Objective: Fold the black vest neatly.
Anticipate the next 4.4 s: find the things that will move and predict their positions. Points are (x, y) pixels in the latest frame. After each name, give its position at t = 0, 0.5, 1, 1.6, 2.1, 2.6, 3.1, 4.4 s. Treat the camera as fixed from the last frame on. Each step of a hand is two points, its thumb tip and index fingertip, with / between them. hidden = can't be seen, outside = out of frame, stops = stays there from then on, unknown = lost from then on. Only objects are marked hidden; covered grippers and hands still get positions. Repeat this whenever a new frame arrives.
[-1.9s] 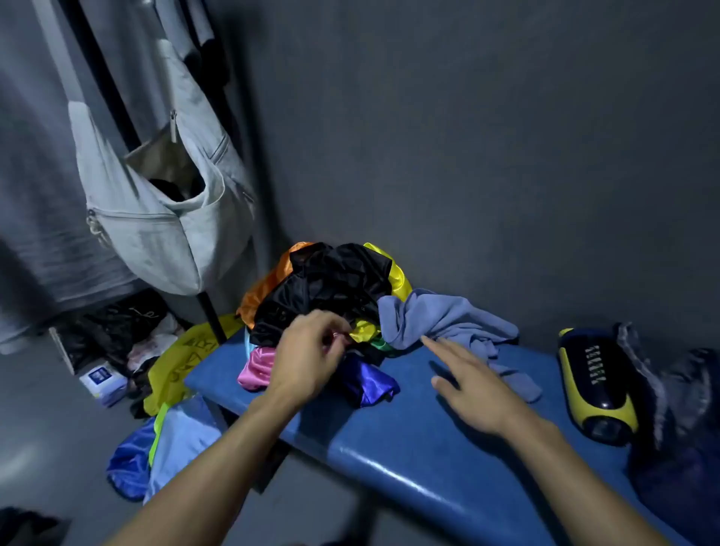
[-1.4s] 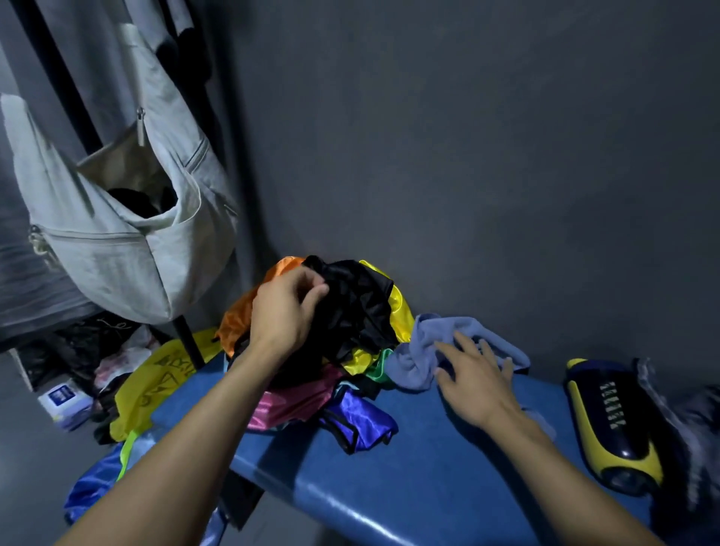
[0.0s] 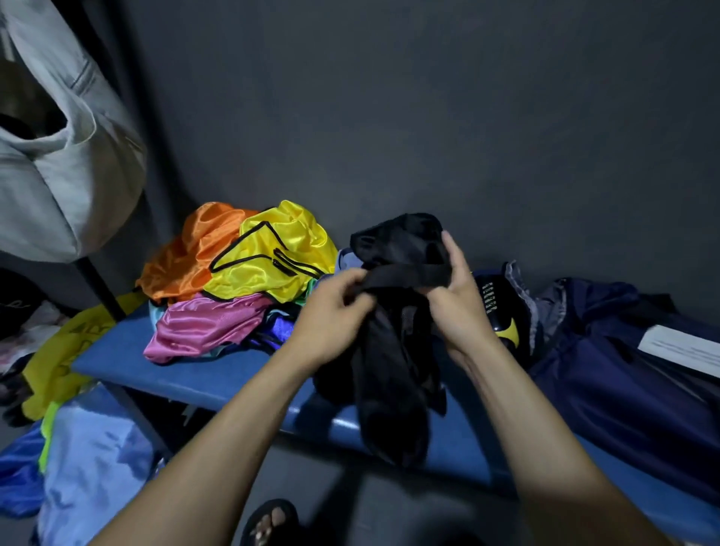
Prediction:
black satin vest: (391, 332) (337, 341) (328, 311) (344, 315) (376, 327) (434, 320) (460, 244) (433, 270)
blue-gray cloth: (349, 261) (397, 270) (369, 265) (347, 279) (230, 351) (230, 351) (230, 351) hidden
left hand: (371, 300)/(382, 287) (281, 256)/(286, 246) (293, 230)/(293, 212) (317, 227)/(326, 211) (368, 113)/(390, 131) (470, 131)/(433, 102) (409, 271)/(380, 237) outside
right hand: (404, 280)/(436, 235) (399, 300)/(408, 281) (347, 259)/(354, 272) (382, 254)/(386, 246) (397, 270)/(409, 272) outside unknown

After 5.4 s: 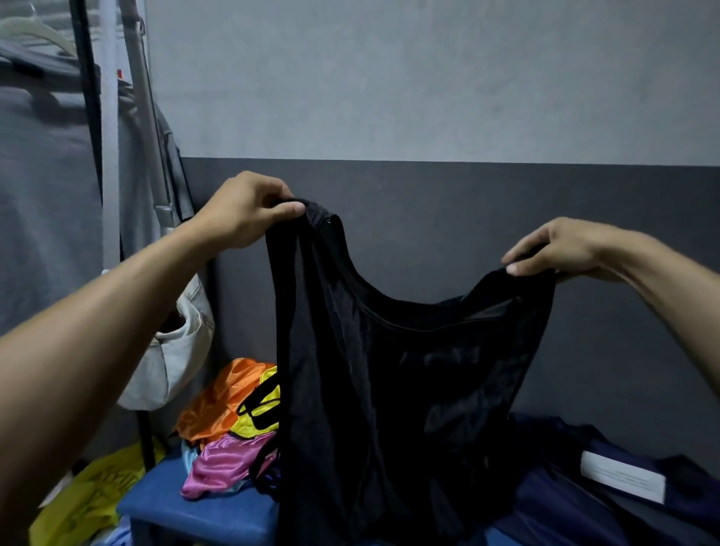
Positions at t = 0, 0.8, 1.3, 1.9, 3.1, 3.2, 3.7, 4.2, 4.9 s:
black satin vest: (399, 411) (416, 418) (411, 412) (411, 433) (407, 413) (410, 419) (420, 419) (401, 417) (378, 395)
left hand: (303, 206)/(286, 215) (301, 219)/(306, 233) (313, 203)/(290, 228) (331, 237)/(314, 247) (311, 199)/(293, 233) (313, 212)/(292, 239) (316, 223)/(279, 245) (322, 224)/(297, 245) (332, 151)/(317, 153)
right hand: (509, 276)/(504, 270) (519, 217)/(524, 240) (515, 215)/(523, 244) (502, 264)/(511, 270) (527, 243)/(524, 255) (525, 253)/(525, 263) (526, 233)/(530, 256) (535, 222)/(562, 254) (504, 176)/(504, 192)

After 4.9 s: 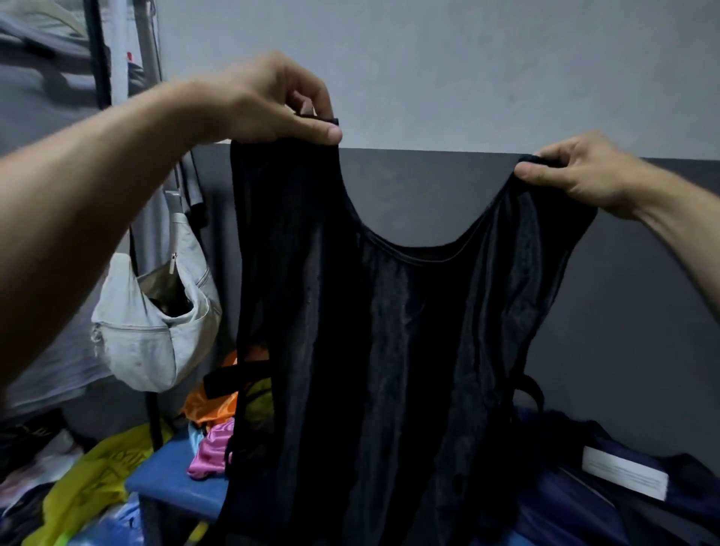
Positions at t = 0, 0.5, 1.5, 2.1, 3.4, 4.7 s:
black satin vest: (382, 383) (397, 393) (387, 392) (429, 392) (440, 393) (387, 444)
left hand: (342, 135)/(327, 138) (395, 198)/(373, 198) (393, 220)/(405, 225) (383, 214)/(374, 213) (406, 216)/(398, 221) (374, 388)/(378, 388)
right hand: (516, 165)/(516, 182) (428, 199)/(422, 209) (392, 200)/(404, 217) (424, 196)/(444, 202) (438, 213)/(444, 205) (415, 258)/(417, 263)

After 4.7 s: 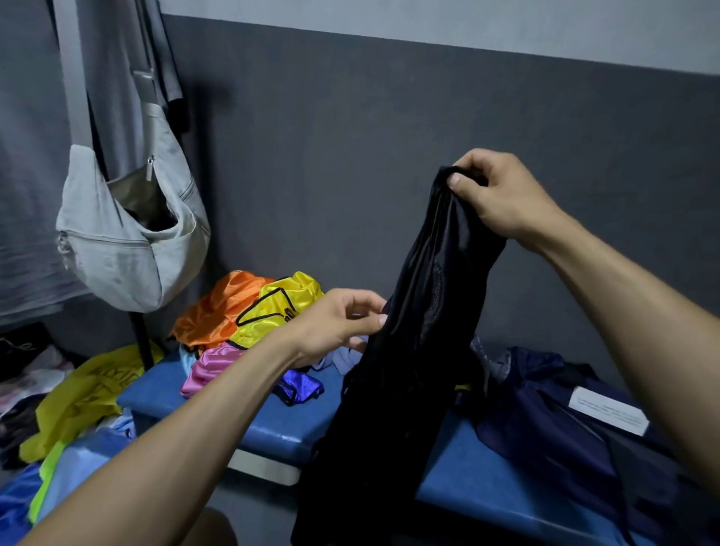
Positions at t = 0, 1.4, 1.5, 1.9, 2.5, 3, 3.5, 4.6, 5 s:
black satin vest: (399, 377) (423, 378) (427, 379) (456, 385) (457, 376) (341, 290) (392, 389) (431, 431) (425, 443)
left hand: (387, 320)/(391, 319) (414, 307)/(409, 333) (429, 308)/(416, 333) (440, 279)/(419, 309) (404, 331)/(391, 339) (330, 224)/(297, 227) (359, 381)/(353, 375) (404, 420)/(411, 436) (406, 407)/(414, 397)
right hand: (449, 174)/(449, 181) (478, 172)/(489, 186) (471, 172)/(488, 184) (447, 173)/(476, 186) (466, 162)/(490, 170) (526, 188)/(531, 205) (516, 303)/(515, 314) (465, 277)/(476, 286) (450, 296)/(464, 306)

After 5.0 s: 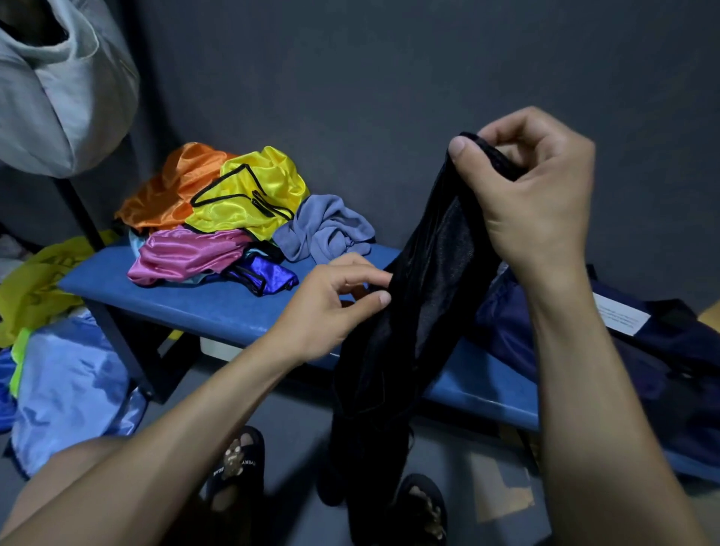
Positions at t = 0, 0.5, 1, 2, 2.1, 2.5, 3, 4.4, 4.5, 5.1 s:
black satin vest: (405, 332) (404, 323) (408, 320) (423, 304) (422, 305) (418, 303) (414, 308) (507, 265) (511, 264) (460, 230)
left hand: (386, 293)/(397, 283) (393, 269)/(381, 288) (388, 263)/(403, 285) (410, 253)/(393, 273) (415, 262)/(393, 277) (408, 246)/(382, 285) (404, 258)/(409, 274) (518, 349)/(534, 301) (497, 319)/(513, 296) (391, 302)/(368, 185)
right hand: (459, 136)/(478, 155) (442, 146)/(458, 164) (464, 166)/(482, 170) (466, 170)/(477, 171) (462, 171)/(472, 173) (473, 163)/(479, 168) (472, 171)/(474, 174) outside outside outside

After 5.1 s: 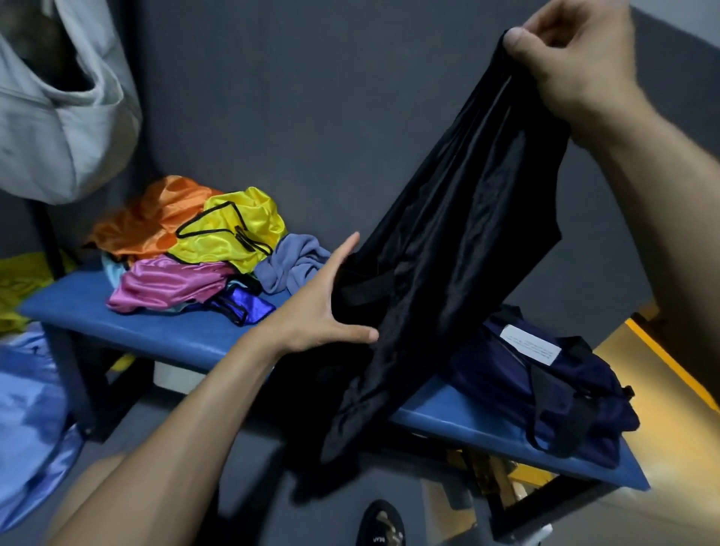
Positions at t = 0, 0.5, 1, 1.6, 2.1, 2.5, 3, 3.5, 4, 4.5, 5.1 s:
black satin vest: (433, 281) (423, 258) (385, 306) (347, 339) (341, 342) (336, 346) (335, 344) (331, 343) (331, 336) stops
left hand: (377, 334)/(359, 239) (330, 310)/(335, 291) (278, 344)/(288, 327) (238, 326)/(239, 318) (242, 323)/(243, 317) (206, 315)/(215, 316) (202, 321)/(216, 314) (192, 296)/(200, 289) (198, 279)/(213, 287) (231, 285)/(222, 295) (203, 263)/(209, 279)
right hand: (503, 30)/(517, 47) outside (502, 149)/(511, 164) (464, 254)/(469, 262) (242, 338)/(241, 319) (268, 342)/(260, 340) (241, 359)/(228, 331) (243, 336)/(237, 325) (251, 315)/(254, 310) (257, 303)/(249, 294) (255, 344)/(248, 331)

